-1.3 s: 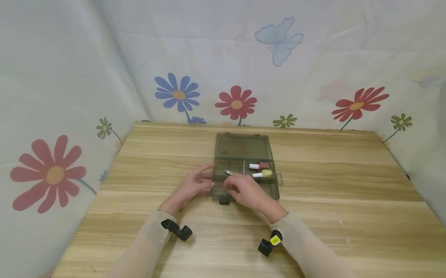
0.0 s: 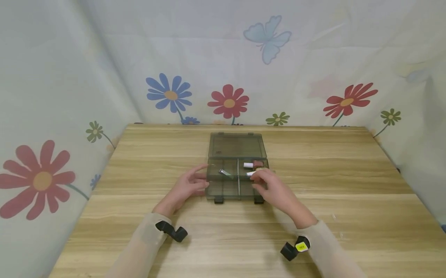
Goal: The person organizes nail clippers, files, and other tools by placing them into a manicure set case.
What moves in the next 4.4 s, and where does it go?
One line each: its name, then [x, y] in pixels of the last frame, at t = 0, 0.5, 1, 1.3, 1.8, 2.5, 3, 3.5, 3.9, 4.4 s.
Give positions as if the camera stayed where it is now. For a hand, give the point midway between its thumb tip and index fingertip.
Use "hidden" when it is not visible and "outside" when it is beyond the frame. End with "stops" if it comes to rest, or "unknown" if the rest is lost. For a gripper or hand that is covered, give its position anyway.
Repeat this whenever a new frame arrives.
clear false nail tip: [302, 190] hidden hidden hidden hidden [303, 190] [301, 187] [297, 182] [290, 179] [276, 177]
right hand: [247, 183] [268, 181] [286, 178] [292, 180] [296, 187] [297, 189] [296, 184] [290, 179] [283, 177] [270, 176]

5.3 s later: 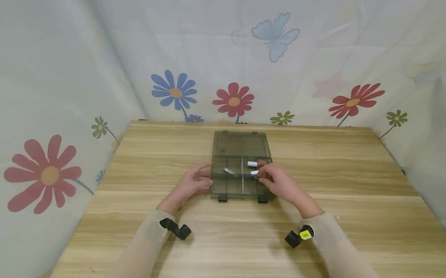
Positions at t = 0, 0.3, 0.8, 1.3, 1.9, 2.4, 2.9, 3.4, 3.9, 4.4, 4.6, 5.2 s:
clear false nail tip: [256, 178] [252, 179] [252, 181] [251, 187] stops
right hand: [254, 177] [250, 179] [248, 180] [253, 179] [264, 181] [276, 183] [293, 187] [304, 192] [312, 199] [311, 210] stops

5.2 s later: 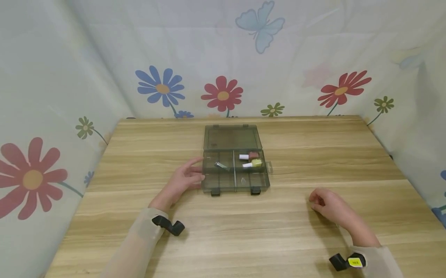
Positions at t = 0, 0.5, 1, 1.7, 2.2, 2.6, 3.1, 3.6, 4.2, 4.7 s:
clear false nail tip: [309, 202] [311, 201] [311, 205] [308, 198] [301, 188] [296, 183] [284, 176] [271, 173] [255, 173] [253, 173]
right hand: [304, 202] [306, 202] [306, 203] [302, 196] [295, 188] [289, 182] [279, 176] [265, 173] [251, 173] [250, 173]

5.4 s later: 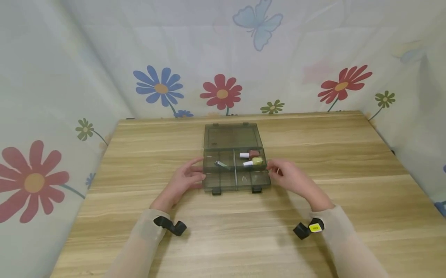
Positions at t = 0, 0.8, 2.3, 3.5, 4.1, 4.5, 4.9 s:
clear false nail tip: hidden hidden [329, 199] [319, 187] [306, 178] [295, 172] [280, 169]
right hand: [263, 171] [297, 175] [322, 198] [312, 186] [300, 177] [289, 172] [274, 169]

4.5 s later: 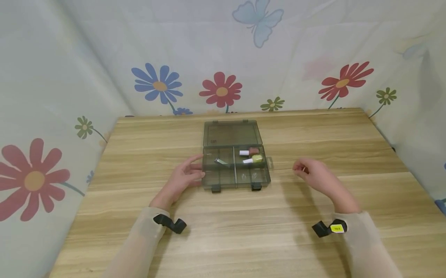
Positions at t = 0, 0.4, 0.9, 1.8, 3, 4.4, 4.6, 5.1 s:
clear false nail tip: [295, 171] [280, 167] [261, 169] [248, 176] stops
right hand: [288, 170] [274, 167] [256, 168] [252, 168] [291, 176] [327, 201] [329, 205] [330, 211]

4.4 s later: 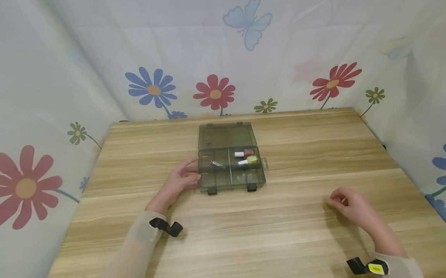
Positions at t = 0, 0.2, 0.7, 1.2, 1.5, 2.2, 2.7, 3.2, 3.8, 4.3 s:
clear false nail tip: hidden hidden [332, 213] [330, 208] [331, 200] [318, 185] [303, 175] [285, 167] [263, 164] [250, 166]
right hand: [321, 199] [324, 203] [325, 209] [323, 207] [323, 199] [311, 185] [297, 175] [279, 167] [257, 164] [246, 166]

